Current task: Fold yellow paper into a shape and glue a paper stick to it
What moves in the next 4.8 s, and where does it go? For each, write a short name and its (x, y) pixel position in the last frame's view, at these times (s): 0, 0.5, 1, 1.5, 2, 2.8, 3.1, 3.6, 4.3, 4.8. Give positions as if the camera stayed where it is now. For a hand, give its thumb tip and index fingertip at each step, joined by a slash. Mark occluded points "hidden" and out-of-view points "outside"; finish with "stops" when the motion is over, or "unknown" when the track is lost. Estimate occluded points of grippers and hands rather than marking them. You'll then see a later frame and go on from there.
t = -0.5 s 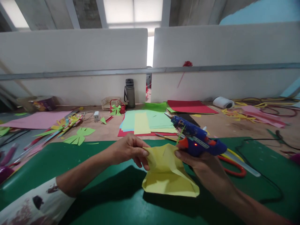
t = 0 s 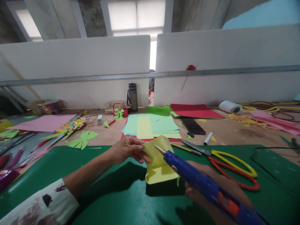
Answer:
folded yellow paper: (158, 162) (159, 161) (160, 162) (162, 160) (165, 161) (164, 160) (165, 161) (165, 163) (171, 173) (169, 171)
blue hot glue gun: (204, 184) (186, 175) (184, 177) (178, 183) (177, 183) (177, 185) (179, 185) (218, 154) (192, 142) (194, 144)
left hand: (147, 148)/(151, 152) (146, 147)/(150, 151) (146, 150)/(151, 153) (148, 151)/(151, 156) (148, 152)/(153, 156) (146, 153)/(153, 156) (147, 153)/(152, 155) (150, 152)/(151, 155) (155, 156)/(155, 161) (155, 156)/(155, 158)
right hand: (186, 184)/(180, 163) (182, 177)/(172, 161) (181, 183)/(171, 162) (182, 188)/(170, 164) (182, 188)/(173, 169) (183, 190)/(175, 167) (185, 191)/(175, 168) (194, 153)/(190, 147) (176, 153)/(177, 152) (175, 155)/(175, 153)

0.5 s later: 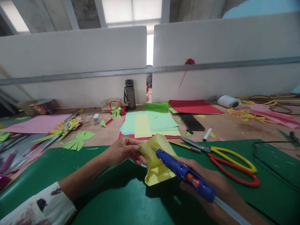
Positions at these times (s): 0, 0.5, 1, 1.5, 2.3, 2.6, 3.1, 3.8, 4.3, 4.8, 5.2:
folded yellow paper: (157, 161) (158, 162) (161, 160) (164, 161) (163, 160) (164, 161) (164, 162) (170, 173) (169, 172) (167, 172) (169, 174)
blue hot glue gun: (187, 175) (184, 177) (178, 184) (177, 184) (177, 187) (179, 187) (219, 153) (191, 140) stops
left hand: (143, 148)/(149, 151) (144, 150)/(149, 153) (145, 151)/(150, 156) (145, 152)/(151, 156) (144, 153)/(151, 156) (145, 154)/(151, 155) (148, 152)/(149, 155) (154, 157)/(153, 161) (153, 156)/(153, 158) (155, 157)/(152, 159) (153, 153)/(152, 158)
right hand: (182, 178)/(172, 161) (181, 183)/(170, 162) (182, 189)/(169, 165) (183, 189)/(172, 170) (184, 191)/(174, 168) (185, 193)/(174, 169) (194, 152)/(190, 146) (175, 153)/(176, 150) (175, 154)/(174, 152) stops

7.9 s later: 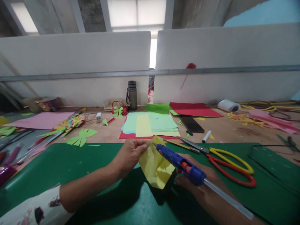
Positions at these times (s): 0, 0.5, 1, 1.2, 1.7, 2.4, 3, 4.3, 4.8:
folded yellow paper: (156, 164) (157, 165) (158, 168) (157, 168) (157, 168) (157, 165) (161, 165) (167, 180) (165, 178)
blue hot glue gun: (181, 165) (182, 166) (180, 166) (182, 167) (181, 168) (184, 164) (208, 132) (174, 140) (173, 142)
left hand: (153, 145)/(159, 146) (154, 145)/(159, 145) (156, 146)/(161, 148) (155, 146)/(160, 147) (156, 146)/(160, 147) (156, 145)/(160, 145) (155, 145)/(158, 143) (165, 160)/(164, 162) (163, 159)/(160, 163)
right hand: (175, 174)/(169, 157) (175, 174)/(170, 156) (175, 175)/(169, 155) (176, 176)/(169, 156) (177, 176)/(170, 155) (177, 176)/(171, 159) (188, 145)/(186, 146) (166, 159)/(163, 152) (166, 158)/(162, 147)

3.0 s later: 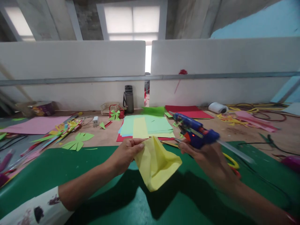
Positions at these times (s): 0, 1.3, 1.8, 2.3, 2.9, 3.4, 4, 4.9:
folded yellow paper: (156, 164) (162, 177) (160, 176) (162, 177) (163, 178) (163, 178) (162, 179) (160, 184)
blue hot glue gun: (197, 131) (168, 140) (167, 142) (169, 141) (172, 140) (176, 137) (175, 139) (207, 158)
left hand: (150, 145)/(153, 144) (160, 158)/(159, 161) (158, 158)/(155, 162) (159, 160)/(156, 164) (160, 158)/(157, 159) (161, 155)/(158, 160) (165, 159)/(158, 158) (157, 161)/(155, 161)
right hand: (180, 144)/(178, 145) (160, 158)/(158, 152) (161, 157)/(157, 147) (160, 158)/(160, 155) (164, 156)/(166, 154) (167, 150)/(171, 151) (164, 151)/(167, 153) (224, 167)/(208, 148)

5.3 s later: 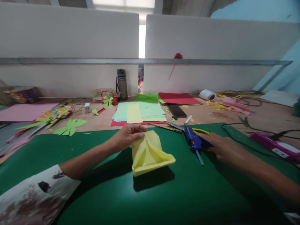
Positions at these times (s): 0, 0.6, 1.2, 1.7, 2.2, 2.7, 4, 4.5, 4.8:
folded yellow paper: (150, 154) (143, 154) (145, 148) (146, 150) (149, 152) (150, 155) (143, 136) (144, 140) (144, 140)
left hand: (147, 136)/(148, 134) (137, 144)/(137, 141) (138, 140)/(138, 148) (138, 139)/(136, 150) (144, 141)/(143, 147) (146, 141)/(141, 148) (139, 137)/(140, 147) (139, 147)/(135, 158) (138, 149)/(134, 159)
right hand: (215, 146)/(196, 137) (146, 145)/(150, 146) (149, 141)/(155, 143) (149, 142)/(154, 145) (149, 142)/(152, 146) (148, 139)/(156, 146) (143, 152)/(145, 152) (145, 158)/(148, 164) (141, 166)/(145, 165)

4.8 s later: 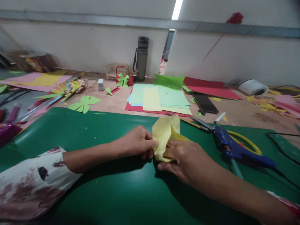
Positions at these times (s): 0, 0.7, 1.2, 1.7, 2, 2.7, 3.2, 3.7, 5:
folded yellow paper: (166, 136) (168, 141) (167, 141) (167, 139) (168, 139) (162, 141) (162, 144) (160, 133) (168, 133)
left hand: (159, 146)/(153, 157) (152, 151)/(150, 156) (151, 151)/(150, 156) (151, 151)/(149, 155) (150, 151)/(149, 156) (144, 145)/(139, 150) (147, 143)/(151, 150) (143, 121)/(143, 121) (177, 160)/(168, 161)
right hand: (159, 165)/(163, 164) (166, 161)/(172, 170) (164, 159)/(169, 169) (164, 158)/(163, 168) (164, 158)/(163, 166) (176, 155)/(167, 140) (182, 131)/(174, 126) (172, 141)/(179, 152) (175, 140)/(183, 149)

